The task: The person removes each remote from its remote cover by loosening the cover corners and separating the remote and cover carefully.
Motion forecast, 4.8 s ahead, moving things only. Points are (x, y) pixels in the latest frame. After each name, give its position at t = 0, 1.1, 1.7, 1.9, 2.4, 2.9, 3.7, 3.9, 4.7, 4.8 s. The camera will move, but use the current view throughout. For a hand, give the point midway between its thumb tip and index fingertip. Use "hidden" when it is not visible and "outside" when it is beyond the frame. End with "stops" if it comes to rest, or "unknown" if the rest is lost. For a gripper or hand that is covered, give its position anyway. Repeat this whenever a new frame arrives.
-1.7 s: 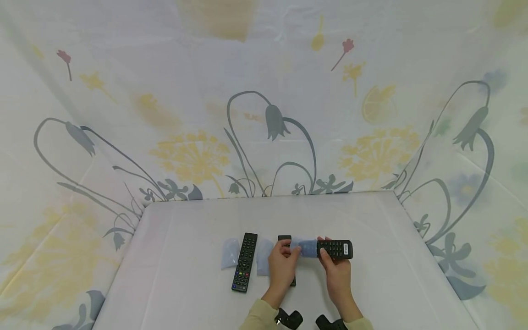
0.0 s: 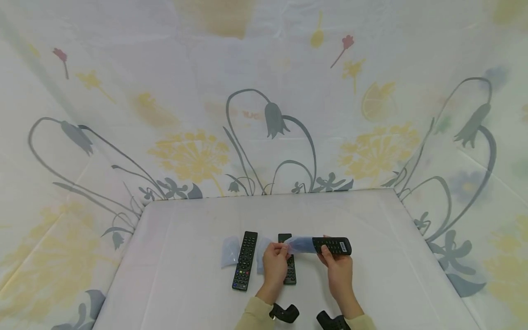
translucent light blue remote cover: (300, 245) (302, 249) (301, 246) (301, 245) (297, 249) (295, 251) (298, 250) (296, 249) (290, 251) (290, 251)
right hand: (325, 241) (333, 240) (331, 237) (329, 236) (338, 233) (341, 233) (349, 238) stops

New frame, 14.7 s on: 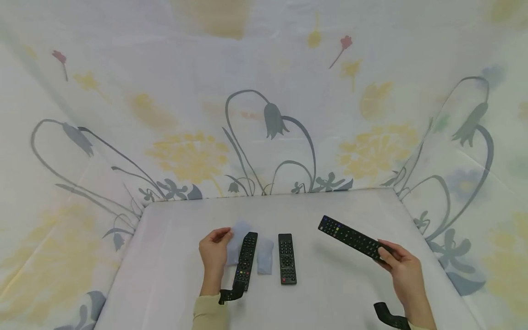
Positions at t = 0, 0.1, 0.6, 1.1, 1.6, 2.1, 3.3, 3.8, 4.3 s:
black remote with white label: (353, 239) (361, 239) (354, 242) (345, 244) (341, 242) (338, 252) (324, 258) (321, 259) (319, 259)
translucent light blue remote cover: (237, 235) (235, 235) (244, 236) (250, 238) (257, 238) (264, 240) (297, 253) (303, 259) (304, 261)
left hand: (237, 229) (232, 229) (239, 230) (245, 234) (253, 234) (259, 235) (293, 248) (299, 252) (300, 255)
right hand: (374, 241) (381, 243) (375, 246) (365, 247) (362, 249) (357, 259) (339, 270) (335, 272) (331, 272)

